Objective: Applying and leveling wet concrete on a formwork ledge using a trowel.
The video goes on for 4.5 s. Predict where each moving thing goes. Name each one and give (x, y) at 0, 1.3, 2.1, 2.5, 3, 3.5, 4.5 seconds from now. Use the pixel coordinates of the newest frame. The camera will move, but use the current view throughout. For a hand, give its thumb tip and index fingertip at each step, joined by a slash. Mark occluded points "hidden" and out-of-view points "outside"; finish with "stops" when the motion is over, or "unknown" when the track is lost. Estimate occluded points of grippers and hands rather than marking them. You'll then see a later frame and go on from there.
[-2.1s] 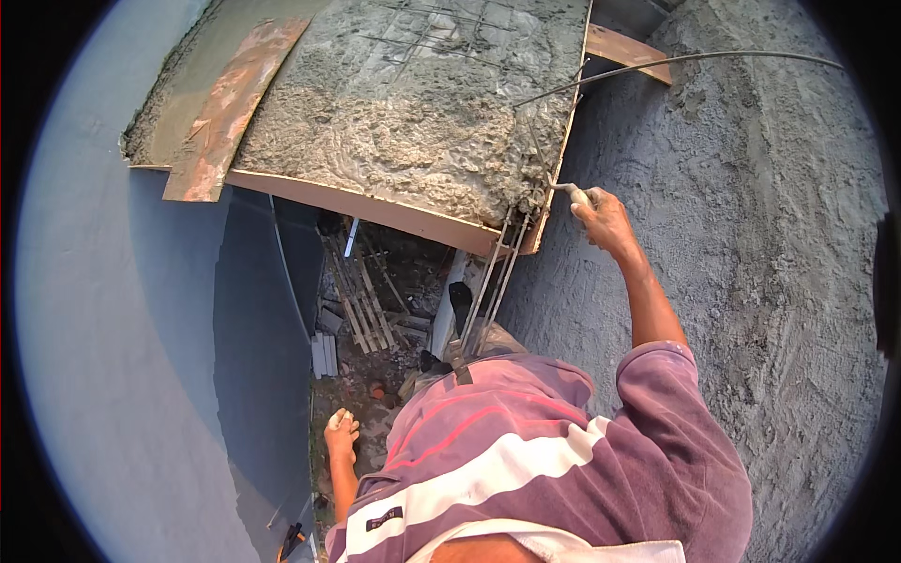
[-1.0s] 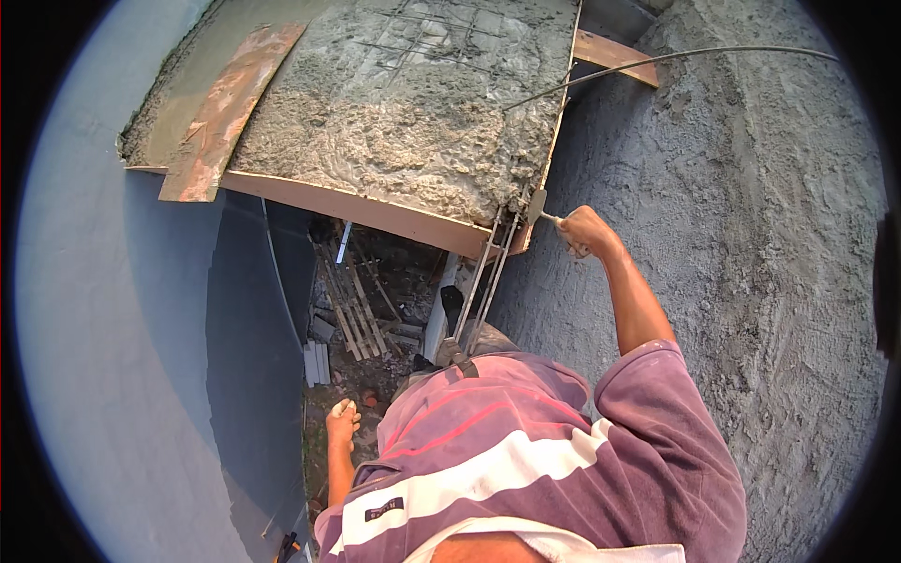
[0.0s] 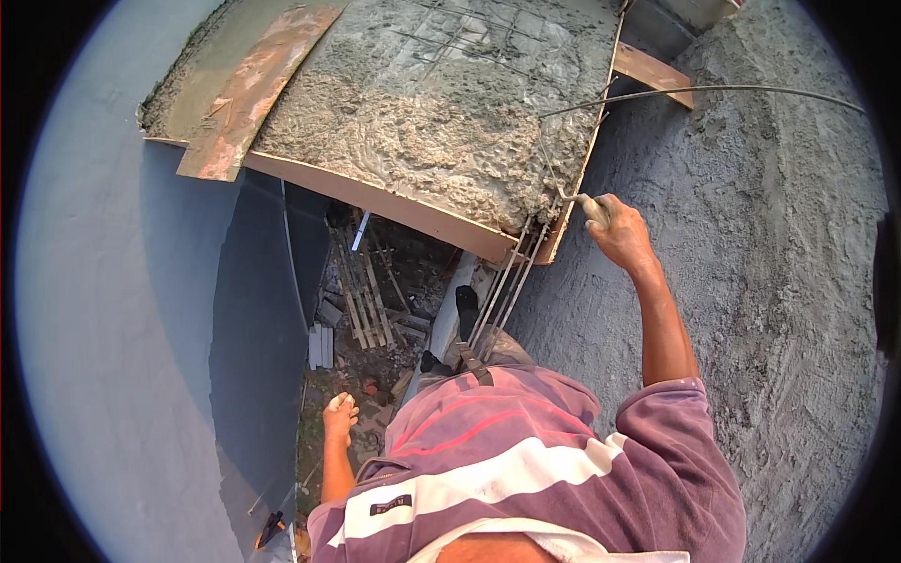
pointed steel trowel with pale handle: (562, 194) (489, 167) (546, 223) (582, 200) (546, 215) (552, 209) (436, 122)
left hand: (348, 397)/(345, 393) (355, 399)/(349, 392) (345, 378)/(340, 371) (350, 381)/(344, 375) (352, 388)/(346, 382) (357, 397)/(351, 389) (359, 450)/(353, 445)
right hand: (594, 214)/(601, 208) (510, 189)/(510, 178) (565, 254)/(558, 254) (599, 234)/(601, 224) (571, 230)/(572, 227) (569, 219)/(570, 215) (452, 145)/(454, 140)

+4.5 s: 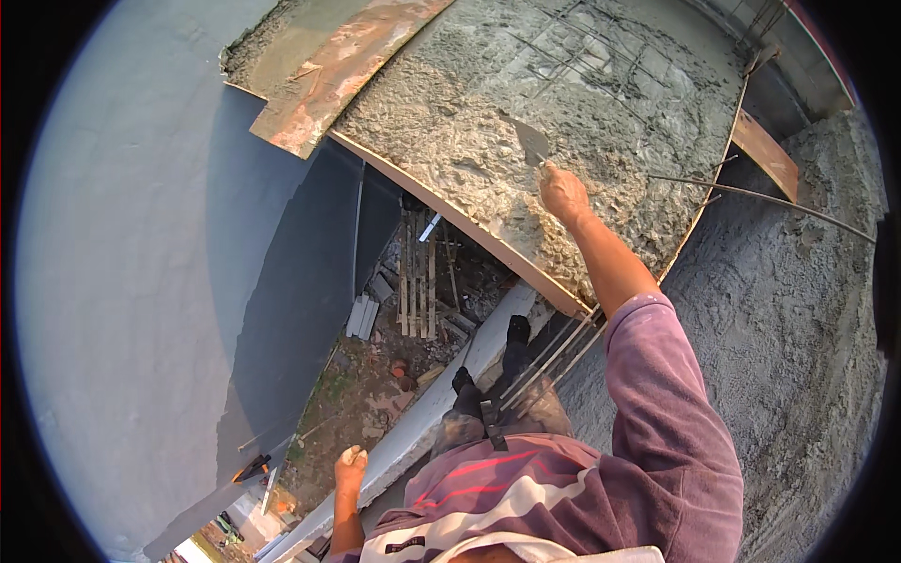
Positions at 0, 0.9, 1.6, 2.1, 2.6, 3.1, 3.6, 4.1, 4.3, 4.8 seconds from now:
pointed steel trowel with pale handle: (535, 149) (529, 204) (627, 303) (630, 304) (637, 306) (658, 290) (646, 297) (641, 319) (635, 326) (645, 301)
left hand: (365, 454)/(361, 447) (375, 407)/(370, 396) (378, 383)/(375, 373) (368, 392)/(364, 381) (374, 390)/(370, 377) (372, 394)/(368, 383) (373, 395)/(369, 382) (373, 403)/(370, 393) stops
right hand: (547, 180)/(549, 173) (549, 224)/(555, 211) (624, 335)/(632, 320) (626, 338)/(618, 336) (635, 332)/(624, 336) (650, 329)/(638, 327) (647, 321)/(646, 324) (634, 353)/(627, 360) (642, 355)/(640, 354) (671, 313)/(679, 312)

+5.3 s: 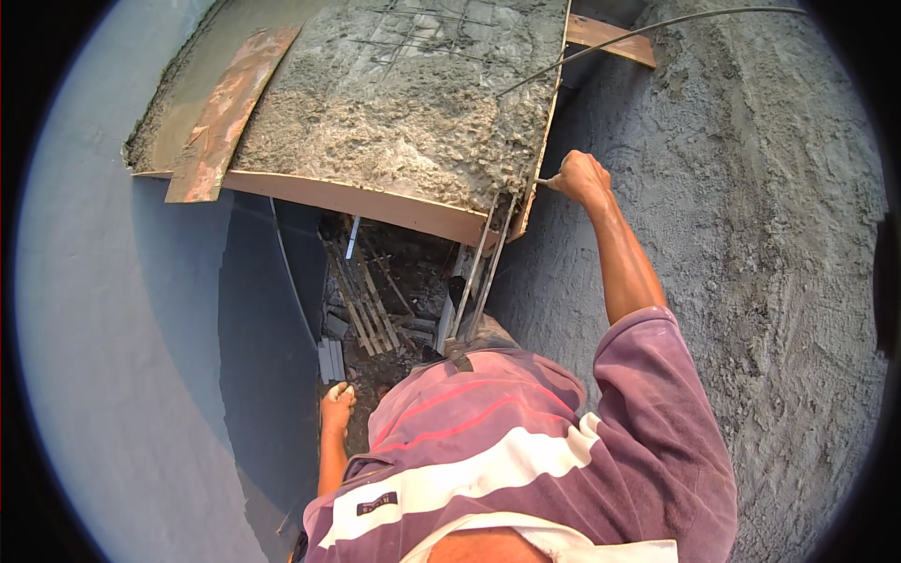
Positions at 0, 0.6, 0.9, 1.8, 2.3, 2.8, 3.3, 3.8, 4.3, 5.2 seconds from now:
pointed steel trowel with pale handle: (536, 182) (537, 192) (524, 160) (532, 173) (522, 140) (505, 178) (490, 167) (406, 120) (489, 109) (449, 171)
left hand: (351, 389)/(347, 383) (351, 384)/(348, 378) (357, 387)/(352, 382) (352, 373)/(348, 368) (353, 390)/(348, 385) (356, 399)/(353, 397) (356, 390)/(352, 386) (364, 401)/(357, 395) (382, 419)/(378, 416) (362, 400)/(357, 396)
right hand: (556, 182)/(570, 180) (564, 195)/(570, 195) (546, 180)/(550, 177) (556, 174)/(570, 169) (556, 153)/(567, 148) (525, 185)/(543, 199) (523, 173)/(540, 170) (444, 140)/(458, 126) (522, 127)/(513, 116) (475, 184)/(482, 178)

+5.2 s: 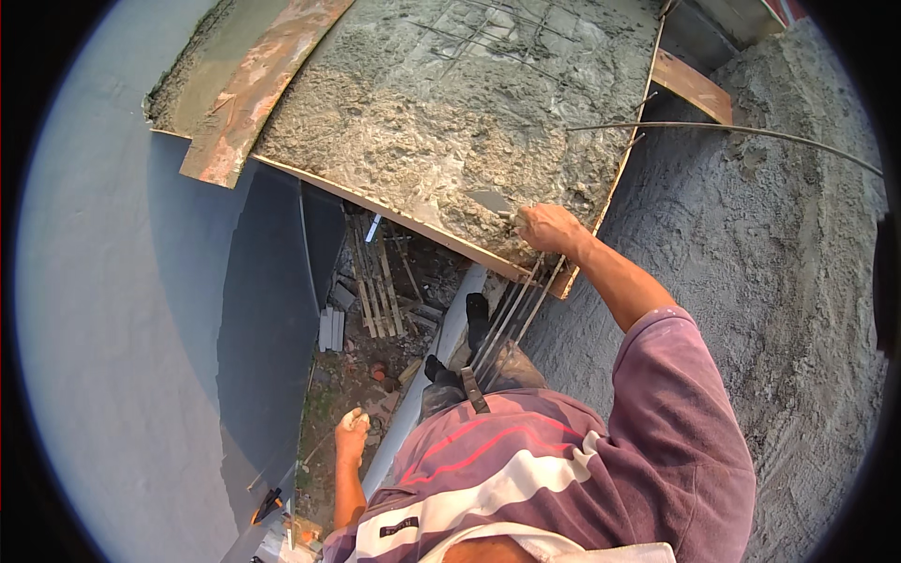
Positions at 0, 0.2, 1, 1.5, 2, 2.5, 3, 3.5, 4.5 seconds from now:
pointed steel trowel with pale handle: (500, 205) (497, 218) (552, 248) (557, 284) (617, 246) (588, 265) (584, 261) (599, 246) (599, 253)
left hand: (364, 418)/(359, 410) (362, 409)/(356, 401) (352, 397)/(349, 388) (346, 400)/(342, 390) (334, 416)/(331, 406) (344, 411)/(342, 402) (373, 391)/(370, 378) (358, 395)/(355, 386) (358, 399)/(356, 391)
right hand: (524, 228)/(533, 222) (510, 231)/(519, 225) (562, 273)/(571, 274) (547, 301)/(550, 303) (614, 284)/(612, 278) (598, 314)/(597, 299) (607, 292)/(607, 288) (632, 246)/(631, 249) (625, 264)/(632, 262)

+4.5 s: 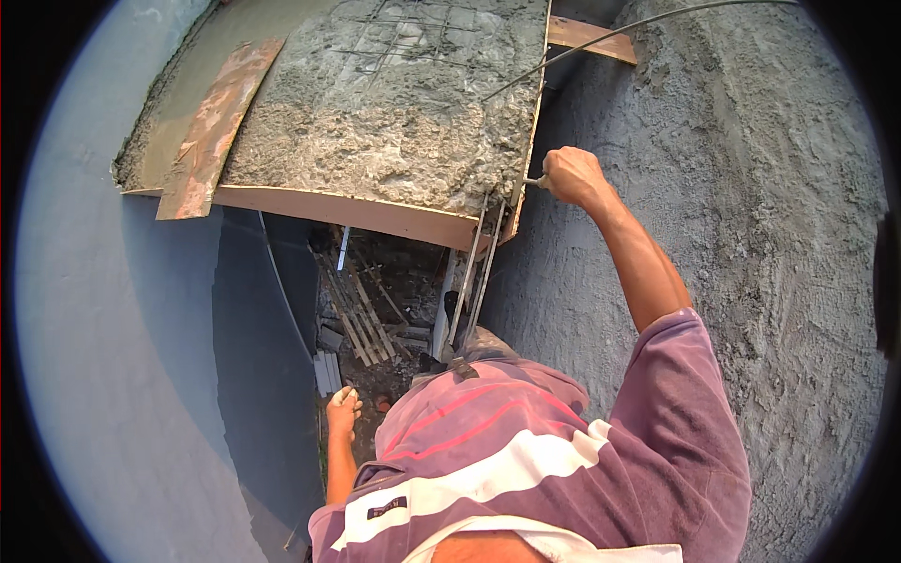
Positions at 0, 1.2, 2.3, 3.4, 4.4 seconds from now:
pointed steel trowel with pale handle: (527, 182) (528, 170) (501, 199) (512, 293) (460, 218)
left hand: (355, 393)/(352, 389) (349, 393)/(346, 389) (354, 391)/(351, 387) (327, 399)/(325, 394) (358, 410)/(353, 404)
right hand: (552, 183)/(558, 180) (559, 176)/(570, 176) (515, 209)/(520, 213) (530, 336)/(542, 325) (496, 255)/(501, 235)

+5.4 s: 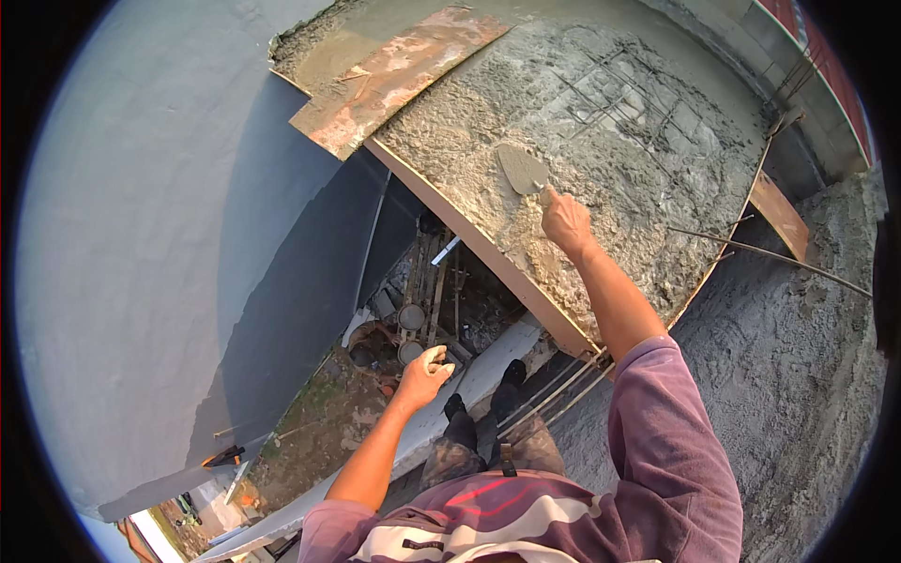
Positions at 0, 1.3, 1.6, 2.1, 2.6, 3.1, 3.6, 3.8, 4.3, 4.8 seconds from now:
pointed steel trowel with pale handle: (528, 175) (569, 194) (523, 203) (555, 173) (551, 120) (659, 261) (681, 288) (648, 311) (610, 329) (635, 328)
left hand: (452, 367)/(442, 346) (479, 233)/(480, 239) (479, 234)/(479, 234) (473, 239)/(472, 236) (487, 228)/(491, 232) (466, 231)/(465, 233) (468, 226)/(469, 227) (467, 224)/(467, 225) (460, 227)/(445, 233) (413, 387)/(410, 379)
right hand: (551, 206)/(545, 191) (605, 234)/(604, 212) (557, 244)/(544, 221) (553, 209)/(562, 193) (562, 145)/(562, 139) (659, 307)/(675, 287) (681, 330)/(691, 316) (662, 354)/(663, 342) (609, 366)/(606, 371) (625, 361)/(616, 368)

